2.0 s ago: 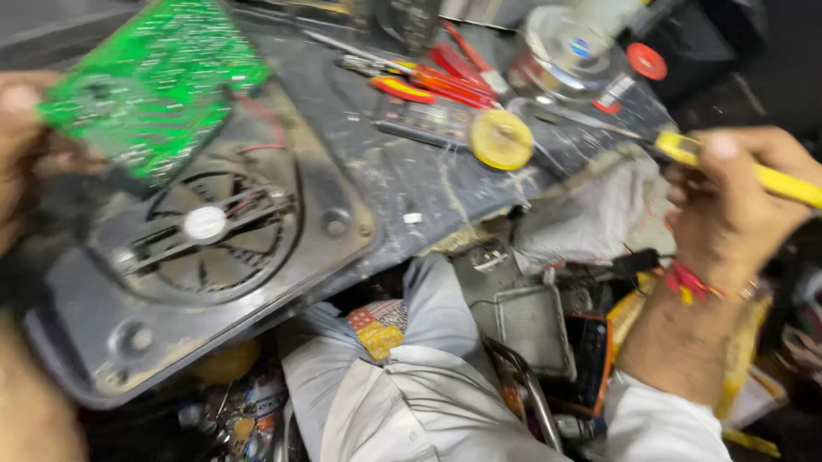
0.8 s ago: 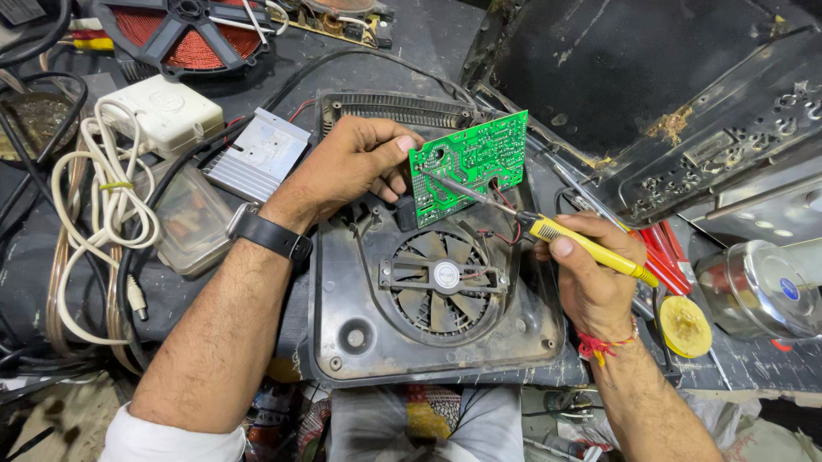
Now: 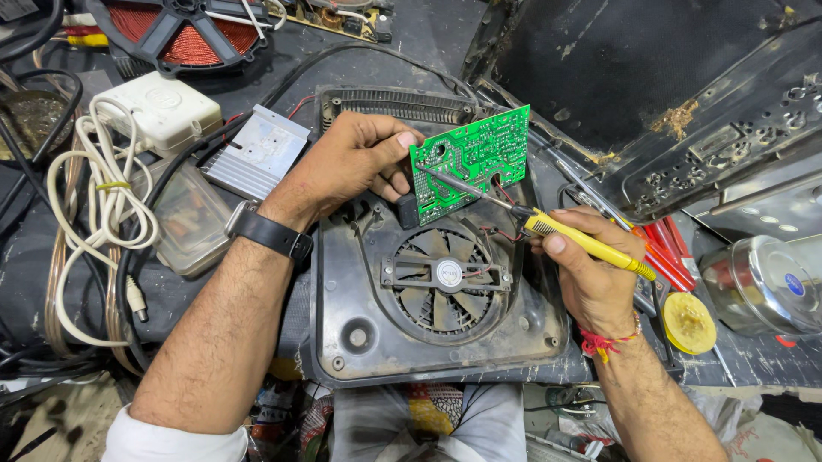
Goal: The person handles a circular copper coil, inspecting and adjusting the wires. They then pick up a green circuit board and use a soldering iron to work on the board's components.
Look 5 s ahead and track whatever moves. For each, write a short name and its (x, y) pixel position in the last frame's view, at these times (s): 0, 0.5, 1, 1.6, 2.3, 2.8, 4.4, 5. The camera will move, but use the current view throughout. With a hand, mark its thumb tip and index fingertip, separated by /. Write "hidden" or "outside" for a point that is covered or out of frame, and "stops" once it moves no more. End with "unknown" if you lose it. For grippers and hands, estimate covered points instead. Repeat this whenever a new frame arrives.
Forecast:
yellow soldering iron: (541, 225) (540, 225) (536, 224) (535, 223) (541, 217) (544, 214) outside (585, 238)
right hand: (552, 241)/(553, 217) (550, 242)/(553, 219) (540, 247)/(547, 223) (543, 245)/(548, 221) (570, 233)/(554, 207) (582, 223)/(548, 209) outside (617, 254)/(603, 229)

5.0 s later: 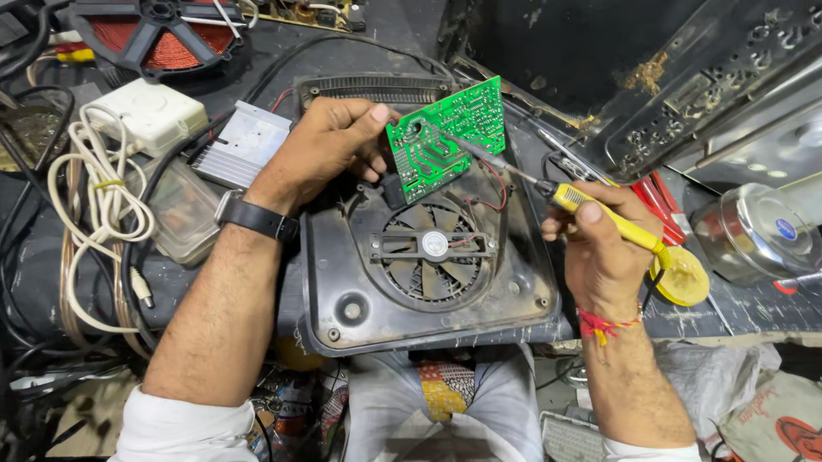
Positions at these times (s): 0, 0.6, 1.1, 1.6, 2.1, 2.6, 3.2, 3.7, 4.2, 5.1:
yellow soldering iron: (566, 198) (533, 201) (530, 201) (530, 201) (529, 202) (519, 219) (518, 215) (507, 226) (500, 233) (475, 246)
left hand: (383, 112)/(403, 128) (397, 115)/(410, 136) stops
right hand: (597, 209)/(584, 188) (543, 214)/(536, 191) (542, 214)/(536, 190) (545, 213)/(538, 190) (542, 215)/(536, 191) (523, 238)/(532, 209) (520, 238)/(528, 212) (508, 250)/(511, 229) (498, 254)/(496, 239) (495, 278)/(470, 252)

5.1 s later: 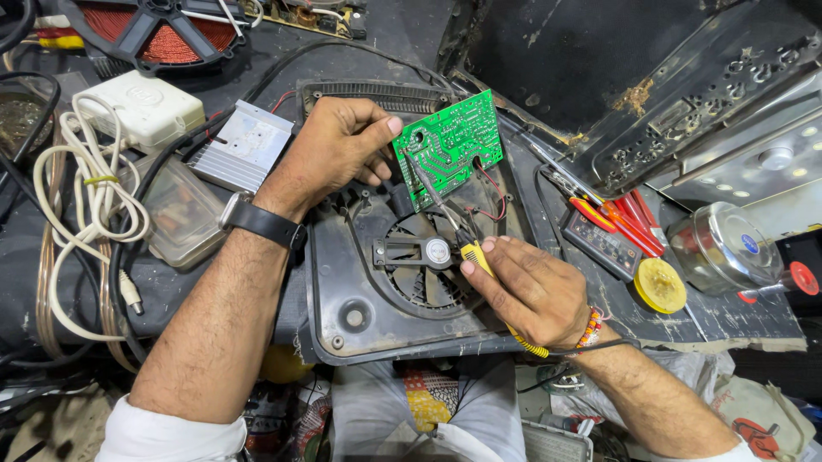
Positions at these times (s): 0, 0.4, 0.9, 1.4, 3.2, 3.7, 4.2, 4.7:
yellow soldering iron: (473, 254) (486, 245) (541, 229) (537, 219) (759, 396) (778, 315) (547, 203) (534, 201)
right hand: (491, 286)/(469, 260) (501, 267)/(482, 249) (551, 244)/(560, 221) (556, 227)/(542, 210) (796, 420)/(780, 413) (784, 333)/(769, 334) (581, 198)/(560, 198) (562, 196)/(546, 197)

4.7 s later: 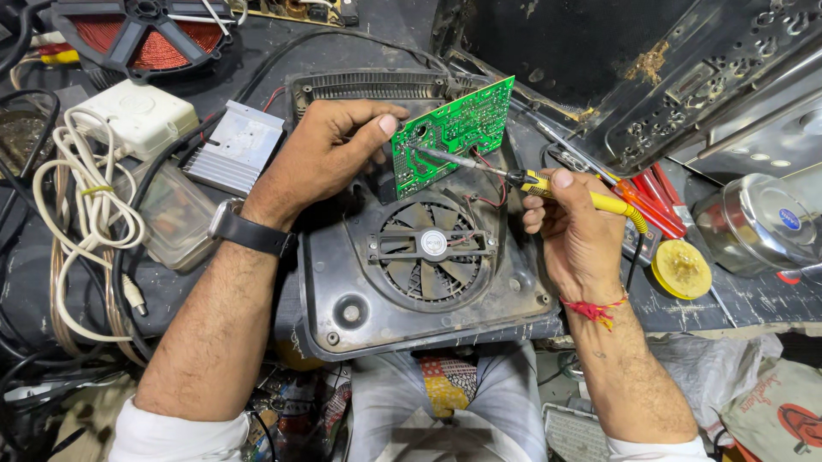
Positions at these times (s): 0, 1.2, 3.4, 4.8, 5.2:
yellow soldering iron: (536, 184) (533, 185) (770, 392) (505, 231) (503, 233)
left hand: (393, 124)/(406, 117) (394, 122)/(408, 118) (388, 109)/(387, 131) (393, 124)/(402, 107) (397, 129)/(403, 122)
right hand: (564, 176)/(549, 178) (557, 188)/(546, 177) (814, 418)/(789, 398) (505, 253)/(515, 234) (502, 255)/(507, 236)

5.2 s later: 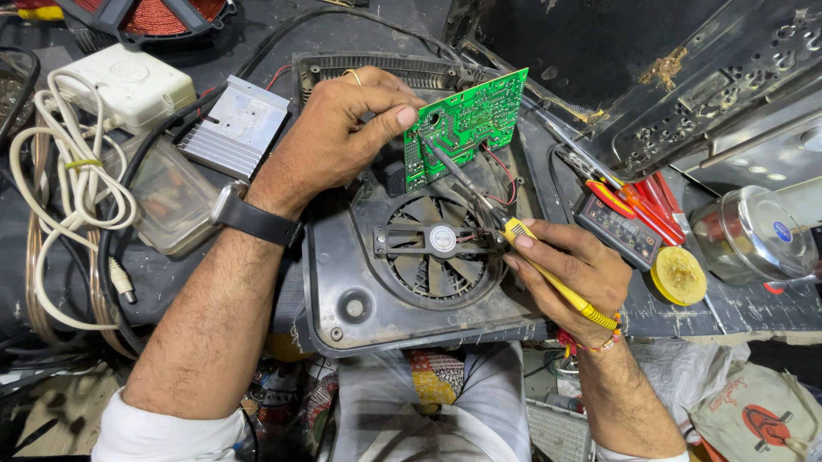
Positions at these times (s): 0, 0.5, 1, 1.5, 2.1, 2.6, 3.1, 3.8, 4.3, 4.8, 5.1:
yellow soldering iron: (516, 231) (496, 240) (506, 239) (496, 235) (481, 230) (485, 230) (501, 218) (551, 189) (544, 188) (544, 188) (552, 197)
left hand: (417, 116)/(421, 109) (413, 114)/(424, 105) (408, 112)/(421, 103) (409, 111)/(421, 102) (397, 108)/(404, 106) (397, 113)/(403, 107) (400, 118)/(413, 102) (402, 117)/(419, 106) (409, 119)/(422, 109) (408, 121)/(423, 112) (412, 122)/(427, 114)
right hand: (512, 253)/(522, 235) (498, 259)/(492, 254) (503, 255)/(506, 246) (496, 252)/(497, 242) (499, 258)/(478, 235) (496, 244)/(484, 237) (497, 237)/(507, 221) (587, 190)/(565, 183) (574, 190)/(553, 181) (572, 193)/(552, 180) (580, 203)/(568, 190)

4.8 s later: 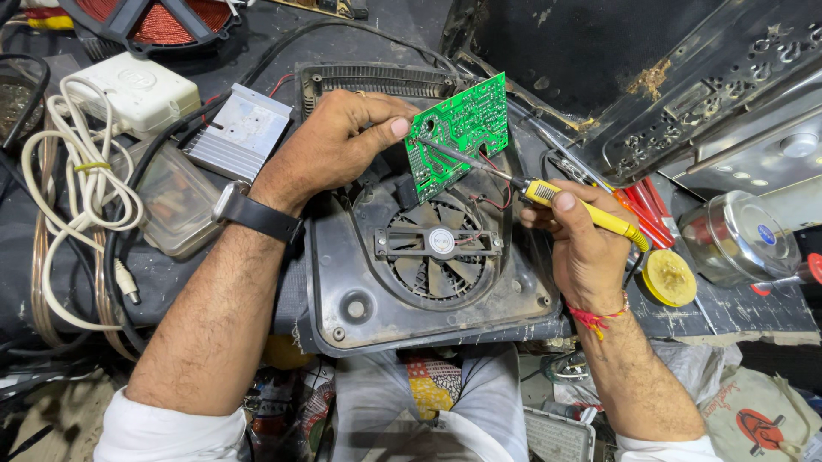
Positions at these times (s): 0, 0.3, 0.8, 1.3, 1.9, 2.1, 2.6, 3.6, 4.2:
yellow soldering iron: (539, 193) (547, 202) (721, 389) (740, 395) (588, 174) (551, 196) (540, 200) (638, 178) (574, 180)
left hand: (408, 128)/(422, 119) (412, 129)/(426, 121) (417, 122)/(421, 117) (393, 119)/(389, 95) (399, 125)/(408, 113) (400, 128)/(410, 118) (410, 136)/(416, 118) (416, 144)/(429, 129) (421, 153)/(435, 122)
right hand: (566, 196)/(547, 185) (574, 207)/(562, 195) (758, 410)/(731, 392) (777, 419)/(750, 406) (604, 200)/(602, 176) (578, 198)/(566, 187) (563, 205)/(558, 193) (683, 159)/(657, 167) (601, 161)/(588, 172)

